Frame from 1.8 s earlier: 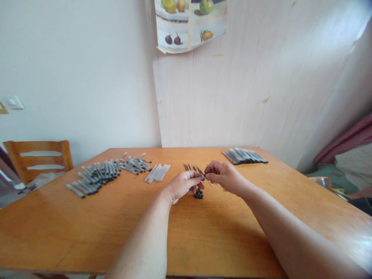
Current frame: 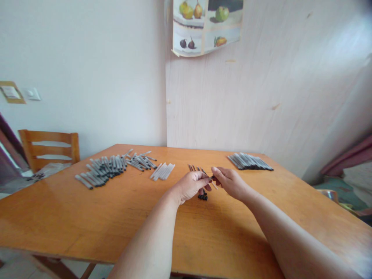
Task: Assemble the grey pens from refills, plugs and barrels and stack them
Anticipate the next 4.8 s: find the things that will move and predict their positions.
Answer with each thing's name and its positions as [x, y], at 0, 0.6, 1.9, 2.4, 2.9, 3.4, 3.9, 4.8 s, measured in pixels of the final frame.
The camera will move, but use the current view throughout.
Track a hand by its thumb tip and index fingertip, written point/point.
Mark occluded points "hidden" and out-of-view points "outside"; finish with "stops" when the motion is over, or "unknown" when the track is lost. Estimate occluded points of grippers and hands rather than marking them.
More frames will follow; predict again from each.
grey pen barrel: [204, 181] [200, 183] [197, 170] [199, 169] [201, 169] [196, 166] stops
small black end plug: [211, 179] [200, 164] hidden hidden hidden [185, 155] stops
left hand: [213, 180]/[211, 185] [205, 170]/[202, 170] [191, 163]/[190, 163] [192, 162]/[191, 161] [192, 160]/[195, 159] [196, 163]/[196, 165] [195, 163]/[193, 165] [194, 163]/[193, 166]
right hand: [213, 170]/[216, 182] [211, 170]/[212, 180] [204, 179]/[205, 180] [208, 177]/[205, 184] [210, 175]/[207, 181] [220, 166]/[221, 171] [229, 184]/[227, 183] [224, 190]/[223, 189]

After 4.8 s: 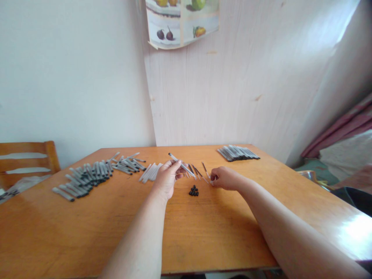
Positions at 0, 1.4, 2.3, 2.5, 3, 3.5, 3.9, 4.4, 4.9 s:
small black end plug: [170, 153] [161, 157] [165, 158] [165, 159] [165, 159] [165, 159] [165, 159] [163, 154] [162, 153]
translucent white pen tip: [213, 179] [196, 169] [196, 167] [197, 167] [197, 167] [197, 167] [197, 167] [194, 171] [192, 172]
right hand: [214, 184]/[213, 182] [200, 169]/[201, 170] [198, 168]/[200, 169] [199, 168]/[201, 169] [199, 168]/[201, 169] [199, 168]/[201, 169] [200, 167]/[202, 168] [194, 169]/[195, 172] [193, 174]/[195, 176]

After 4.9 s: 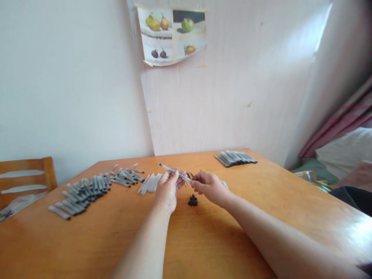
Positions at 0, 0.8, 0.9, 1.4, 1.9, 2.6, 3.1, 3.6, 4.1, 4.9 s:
grey pen barrel: [176, 174] [182, 173] [183, 172] [192, 165] [177, 170] [180, 173] [234, 155] [238, 155] stops
small black end plug: [160, 164] [168, 165] [169, 165] [179, 157] hidden hidden hidden hidden hidden hidden
translucent white pen tip: [191, 181] [194, 180] [196, 178] [186, 170] [177, 163] [167, 168] hidden hidden hidden hidden
right hand: [192, 183]/[194, 185] [196, 181]/[197, 184] [197, 179]/[198, 182] [203, 172]/[205, 175] [196, 174]/[196, 176] [198, 181]/[198, 184] [233, 158]/[234, 161] [240, 158]/[240, 161] [239, 160]/[239, 162] [242, 161]/[240, 163]

